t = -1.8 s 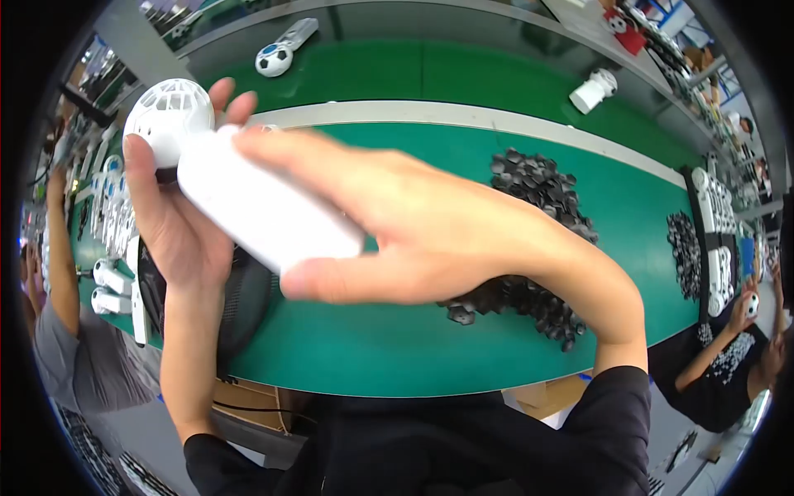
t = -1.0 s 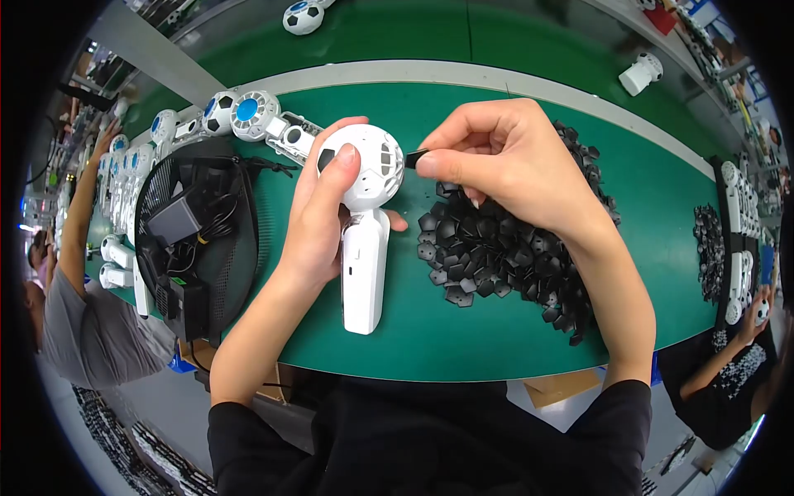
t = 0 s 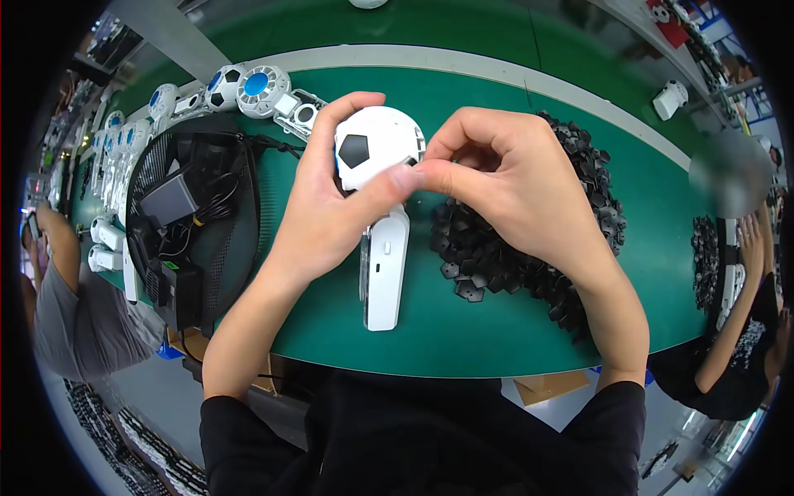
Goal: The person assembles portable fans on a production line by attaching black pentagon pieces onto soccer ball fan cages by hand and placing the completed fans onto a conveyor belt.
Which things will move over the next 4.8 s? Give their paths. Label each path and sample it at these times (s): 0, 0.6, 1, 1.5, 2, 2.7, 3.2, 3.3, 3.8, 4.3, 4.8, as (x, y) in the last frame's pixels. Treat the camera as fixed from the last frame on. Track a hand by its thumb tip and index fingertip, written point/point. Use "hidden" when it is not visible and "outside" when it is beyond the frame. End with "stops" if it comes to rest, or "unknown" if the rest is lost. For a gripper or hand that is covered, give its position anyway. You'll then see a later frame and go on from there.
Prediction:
white soccer ball fan: (383, 211) (378, 217) (368, 224) (335, 252) (316, 256) (327, 250) (350, 256) (341, 257) (330, 257) (349, 268) (356, 259)
left hand: (415, 168)/(380, 102) (402, 184)/(388, 113) (345, 142)/(371, 115) (296, 128)/(333, 120) (282, 138)/(330, 112) (282, 143)/(335, 112) (278, 150)/(358, 123) (262, 152)/(332, 121) (259, 176)/(315, 132) (271, 201)/(320, 158) (286, 169)/(335, 147)
right hand: (427, 173)/(437, 169) (504, 141)/(516, 136) (494, 146)/(501, 143) (408, 187)/(429, 181) (494, 179)/(513, 166) (507, 183)/(507, 175) (432, 166)/(406, 171) (411, 182)/(395, 173) (367, 256)/(381, 173) (465, 188)/(487, 165) (478, 185)/(486, 175)

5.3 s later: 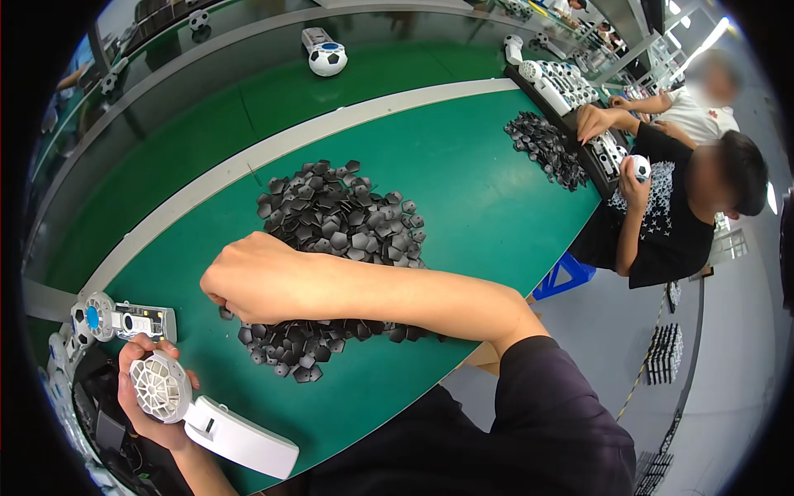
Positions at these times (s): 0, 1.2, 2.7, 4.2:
white soccer ball fan: (201, 415) (206, 417) (206, 402) (211, 363)
left hand: (125, 377)/(140, 345) (146, 369)/(169, 349) (155, 353)/(172, 336) (169, 352)/(194, 335)
right hand: (241, 299)/(236, 297) (593, 90)/(596, 91) (586, 84)/(596, 77) (581, 75)/(589, 70)

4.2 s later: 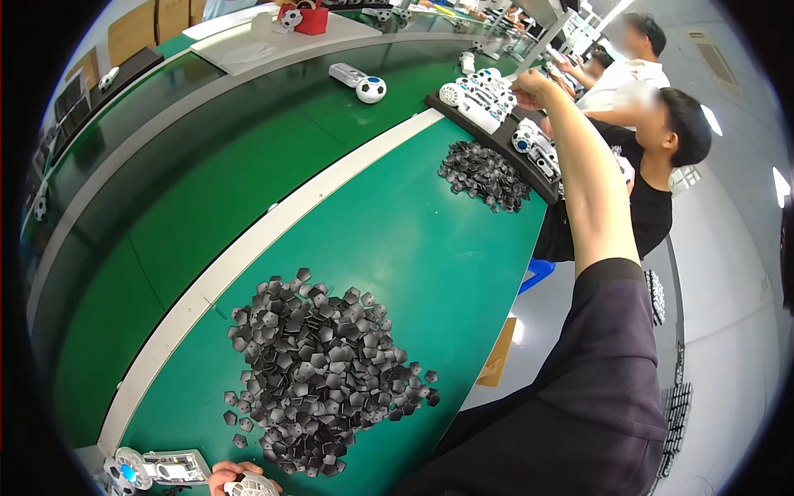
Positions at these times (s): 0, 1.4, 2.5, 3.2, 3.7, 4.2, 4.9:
white soccer ball fan: (256, 489) outside (284, 480) (328, 494) outside outside outside
black pentagon piece: hidden hidden (195, 429) outside outside outside outside
left hand: (218, 492)/(230, 471) (217, 486)/(231, 473) outside/(202, 477) (205, 487)/(219, 479) (208, 483)/(233, 476) (193, 493)/(212, 483) outside
right hand: (508, 90)/(515, 80) (508, 102)/(521, 86) (202, 431)/(187, 421) outside outside outside/(237, 494) outside

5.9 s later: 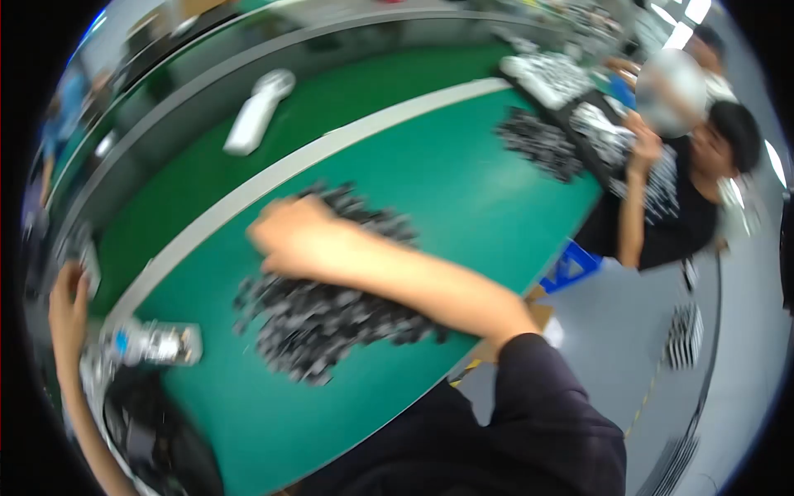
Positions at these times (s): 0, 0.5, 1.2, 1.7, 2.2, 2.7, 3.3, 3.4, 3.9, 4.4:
white soccer ball fan: (82, 260) (85, 241) (193, 411) (221, 387) (236, 354) (486, 107) (502, 66) (501, 66) (516, 87) (491, 62)
white soccer ball fan: hidden hidden (536, 41) (536, 41) (536, 41) (536, 41) (536, 41) (536, 41) (540, 28) (549, 1)
left hand: (71, 297)/(71, 285) (94, 244)/(87, 253) (129, 388)/(126, 332) (187, 381)/(162, 331) (214, 347)/(166, 284) (490, 75)/(490, 80) (514, 57)/(492, 63) (512, 56)/(491, 63) (523, 69)/(504, 61) (493, 46)/(476, 45)
right hand: (274, 269)/(277, 244) (273, 287)/(270, 284) (199, 292)/(184, 280) (207, 376)/(200, 353) (233, 316)/(225, 289) (527, 38)/(527, 44) (555, 44)/(566, 44) (549, 39)/(558, 47) (492, 20)/(498, 25) (538, 10)/(546, 12)

